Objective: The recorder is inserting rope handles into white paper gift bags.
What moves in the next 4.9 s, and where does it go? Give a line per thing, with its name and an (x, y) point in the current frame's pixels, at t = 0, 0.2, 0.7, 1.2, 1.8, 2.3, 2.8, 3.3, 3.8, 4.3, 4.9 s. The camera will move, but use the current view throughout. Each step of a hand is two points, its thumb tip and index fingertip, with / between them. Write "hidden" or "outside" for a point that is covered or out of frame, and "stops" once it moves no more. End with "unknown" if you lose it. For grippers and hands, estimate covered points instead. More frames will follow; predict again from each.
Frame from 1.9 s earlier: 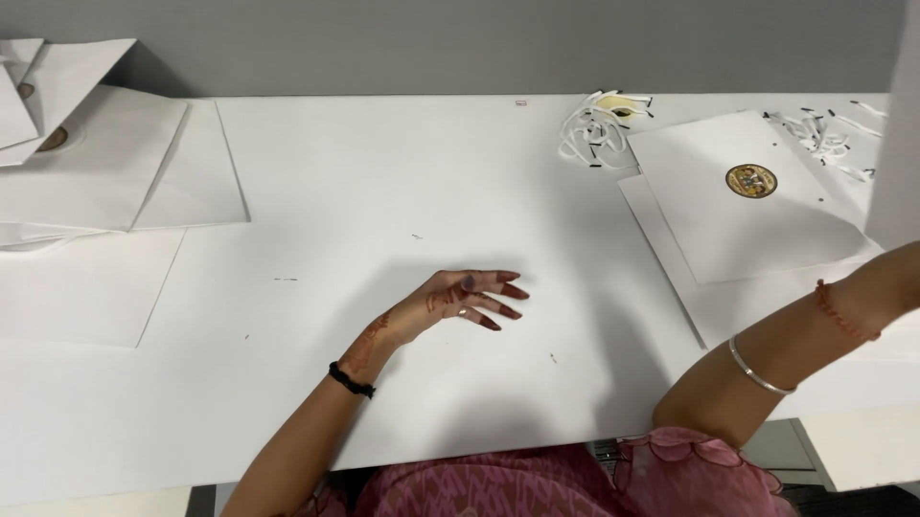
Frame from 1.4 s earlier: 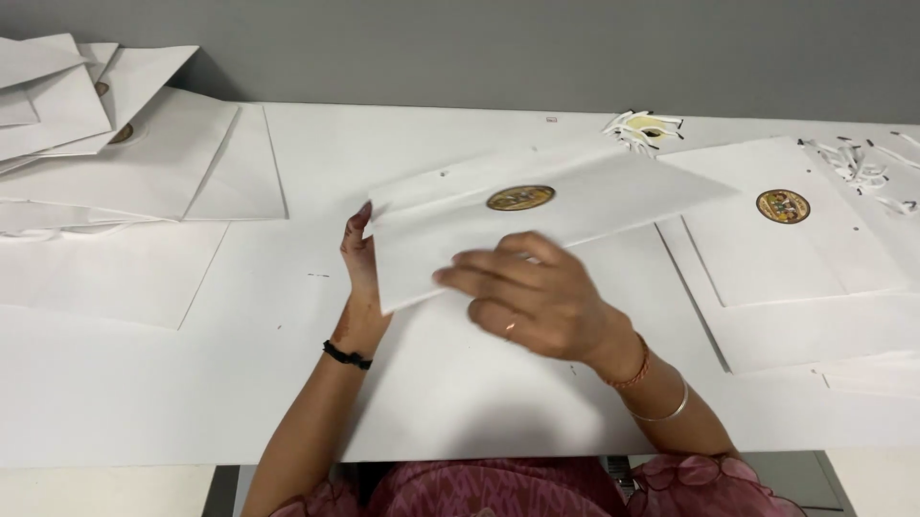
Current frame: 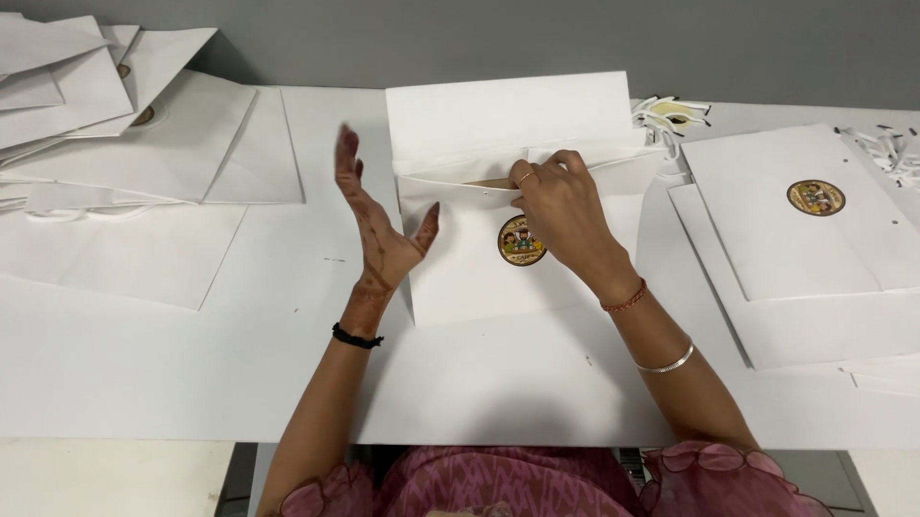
white paper gift bag with round logo: (515, 208) (514, 250) (520, 283) (531, 292) (536, 309) (537, 309) (537, 310) (537, 312) (539, 313) (542, 314) (544, 325)
white rope handle with black tips: hidden hidden hidden hidden hidden (619, 159) (565, 222) (565, 224) (566, 228) (570, 229) (546, 275)
left hand: (440, 201)/(368, 142) (481, 237)/(468, 190) (475, 251)/(462, 233) (480, 262)/(465, 239) (481, 273)/(474, 255) (482, 274)/(471, 255) (481, 274)/(471, 255) (484, 270)/(473, 259) (486, 264)/(473, 260) (496, 272)/(482, 256) (497, 275)/(488, 259)
right hand: (515, 197)/(521, 187) (516, 221)/(519, 206) (563, 171)/(558, 167) (646, 186)/(642, 172) (633, 191)/(615, 179) (644, 117)/(639, 111) (494, 254)/(493, 254) (503, 257)/(502, 258) (498, 259)/(508, 268) (492, 258)/(495, 238) (496, 250)/(495, 250)

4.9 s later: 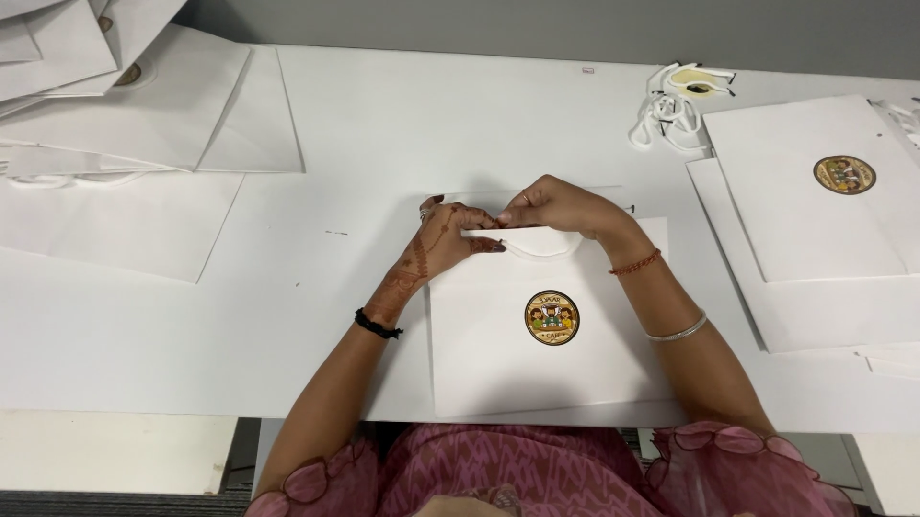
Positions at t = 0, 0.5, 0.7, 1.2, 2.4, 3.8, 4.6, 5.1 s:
white paper gift bag with round logo: (551, 306) (554, 308) (551, 306) (546, 303) (539, 293) (531, 278) (529, 242) (520, 145)
white rope handle with black tips: (555, 254) (559, 258) (555, 254) (549, 237) (540, 230) (628, 177) (567, 220) (565, 187)
left hand: (503, 253)/(494, 236) (508, 256)/(497, 242) (505, 252)/(494, 239) (500, 244)/(486, 234) (481, 219)/(485, 220) (469, 203)/(457, 221) (546, 195)/(536, 180) (533, 148)/(549, 98)
right hand: (502, 227)/(501, 227) (518, 237)/(509, 232) (512, 234)/(507, 231) (513, 212)/(507, 211) (526, 256)/(532, 260) (811, 121)/(799, 118) (651, 146)/(650, 134) (612, 132)/(615, 125)

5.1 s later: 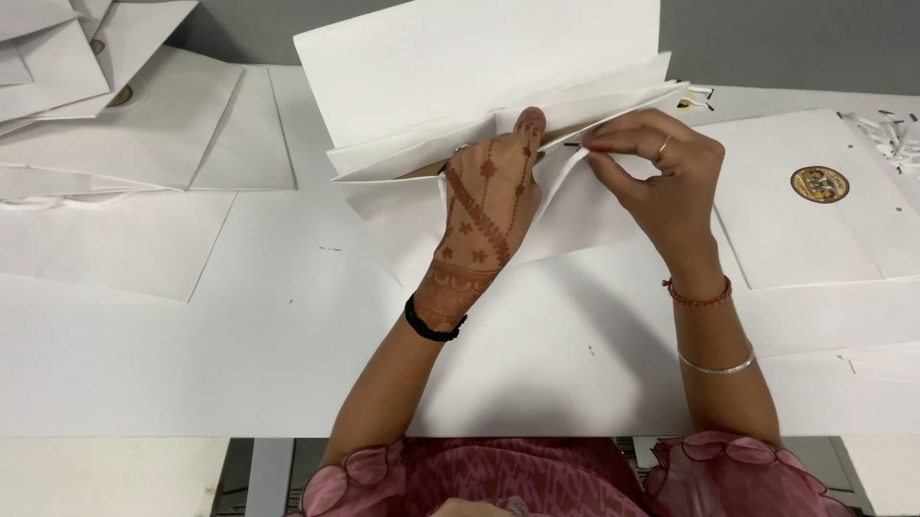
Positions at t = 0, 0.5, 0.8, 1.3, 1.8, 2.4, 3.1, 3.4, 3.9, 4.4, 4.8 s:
white paper gift bag with round logo: (503, 158) (501, 187) (504, 187) (498, 170) (485, 143) (494, 160) (480, 145) (489, 144) (540, 138) (552, 132) (555, 137)
white rope handle with black tips: (546, 198) (530, 231) (529, 234) (544, 201) (454, 212) (548, 222) (519, 247) (515, 244) (478, 185) (544, 231) (534, 250)
left hand: (515, 161)/(529, 114) (518, 165)/(526, 130) (514, 169)/(527, 131) (526, 180)/(556, 135) (552, 173)/(564, 156) (553, 183)/(580, 157) (516, 167)/(546, 138) (537, 173)/(558, 151) (571, 182)/(586, 178) (565, 165)/(561, 142) (481, 124)/(463, 122)
right hand: (589, 145)/(592, 139) (582, 148)/(601, 165) (579, 149)/(600, 168) (575, 144)/(601, 133) (583, 171)/(584, 164) (601, 143)/(584, 140) (578, 195)/(597, 228) (583, 199)/(600, 218) (619, 129)/(623, 110) (609, 149)/(622, 136) (610, 167)/(622, 159)

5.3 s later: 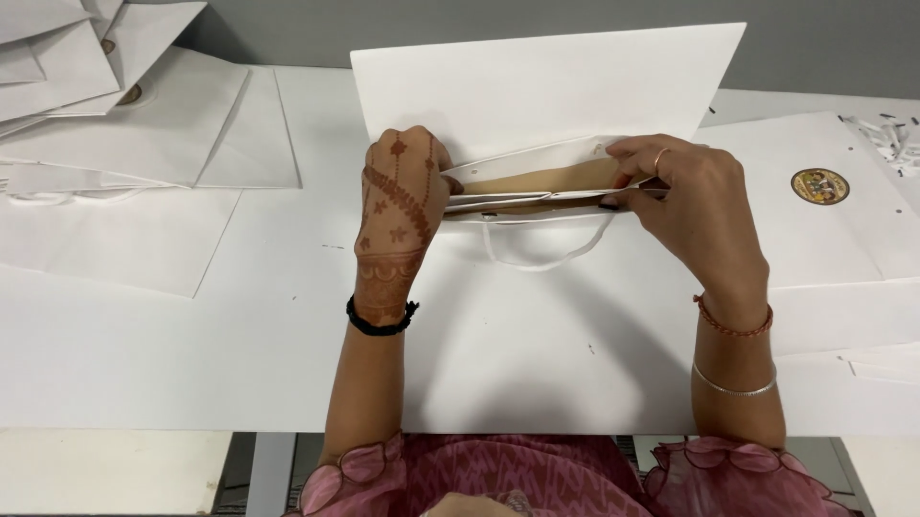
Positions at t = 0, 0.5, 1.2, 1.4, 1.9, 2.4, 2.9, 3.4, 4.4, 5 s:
white paper gift bag with round logo: (546, 146) (548, 147) (546, 143) (547, 147) (548, 143) (532, 135) (537, 137) (537, 137) (565, 163) (578, 171)
white rope handle with black tips: (539, 267) (533, 262) (533, 257) (533, 259) (535, 255) (531, 253) (528, 250) (529, 250) (547, 275) (552, 271)
white rope handle with black tips: hidden hidden hidden (695, 152) (735, 127) (659, 185) (641, 211) (642, 209) (677, 199) (678, 218)
left hand: (454, 172)/(444, 164) (452, 167)/(438, 170) (453, 169)/(439, 176) (455, 170)/(441, 176) (456, 167)/(444, 172) (453, 163)/(440, 168) (452, 163)/(440, 165) (452, 163)/(440, 166) (484, 192)/(468, 189) (508, 203)/(495, 195)
right hand: (616, 185)/(621, 178) (730, 110)/(730, 97) (664, 170)/(668, 168) (708, 141)/(711, 126) (779, 117)/(785, 83) (617, 257)/(619, 251) (585, 295)/(584, 281) (577, 262)/(575, 259) (531, 206)/(527, 193) (529, 202)/(535, 195)

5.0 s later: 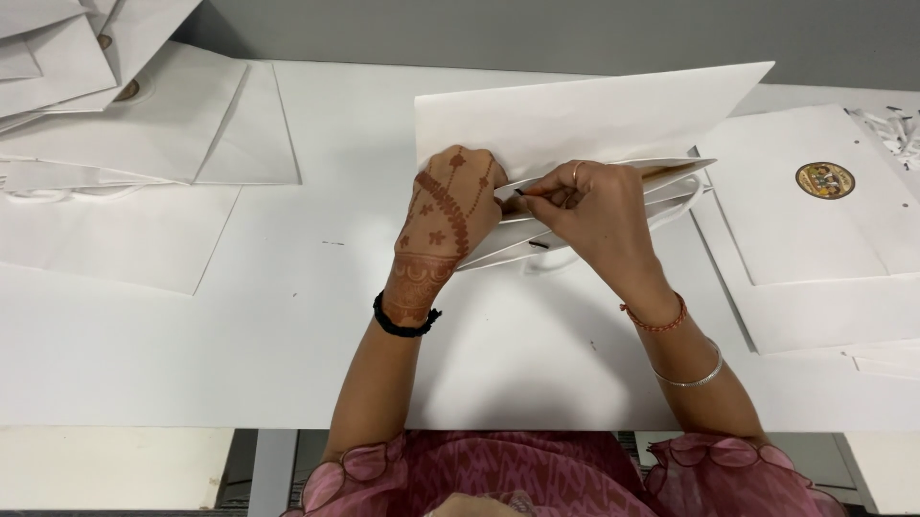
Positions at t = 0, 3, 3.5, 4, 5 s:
white rope handle with black tips: (549, 267) (544, 271) (532, 274) (532, 275) (521, 269)
white rope handle with black tips: (676, 213) (673, 253) (559, 273) (563, 270) (555, 263)
left hand: (505, 199)/(491, 190) (477, 188)/(474, 182) (479, 190)/(474, 185) (479, 189)/(478, 184) (471, 182)/(473, 177)
right hand: (526, 197)/(531, 191) (861, 180)/(842, 169) (633, 146)/(624, 140) (626, 157)/(624, 146) (618, 183)/(606, 162)

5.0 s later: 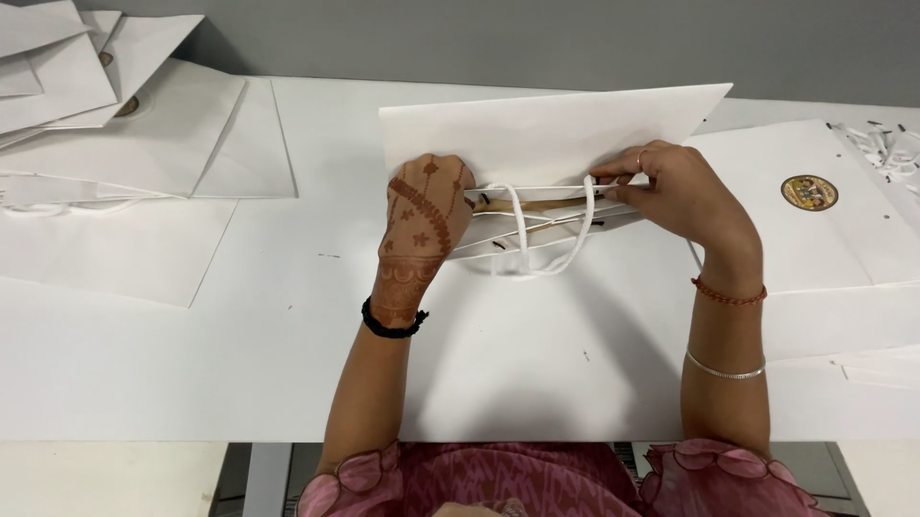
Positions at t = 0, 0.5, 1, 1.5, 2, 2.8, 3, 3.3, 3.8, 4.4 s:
white paper gift bag with round logo: (551, 180) (542, 172) (540, 172) (535, 169) (536, 170) (534, 170) (536, 168) (534, 167) (536, 167) (461, 109)
white rope handle with black tips: (515, 277) (517, 271) (516, 274) (514, 268) (516, 272) (515, 269) (519, 268) (521, 268) (513, 262) (502, 191)
white rope handle with black tips: (548, 271) (548, 265) (552, 262) (551, 259) (551, 258) (550, 256) (549, 254) (546, 242) (559, 280) (598, 205)
left hand: (465, 193)/(467, 188) (460, 193)/(463, 185) (461, 190)/(462, 187) (456, 185)/(456, 184) (457, 186)/(454, 185) (454, 189)/(456, 186) (455, 191)/(457, 186) (452, 187)/(456, 188) (460, 183)/(455, 184) (414, 132)/(423, 130)
right hand: (607, 193)/(596, 174) (597, 185)/(593, 166) (589, 174)/(607, 170) (592, 177)/(601, 168) (605, 174)/(606, 165) (600, 180)/(588, 166) (593, 188)/(564, 179) (600, 171)/(591, 158) (566, 293)/(568, 265) (579, 232)/(611, 243)

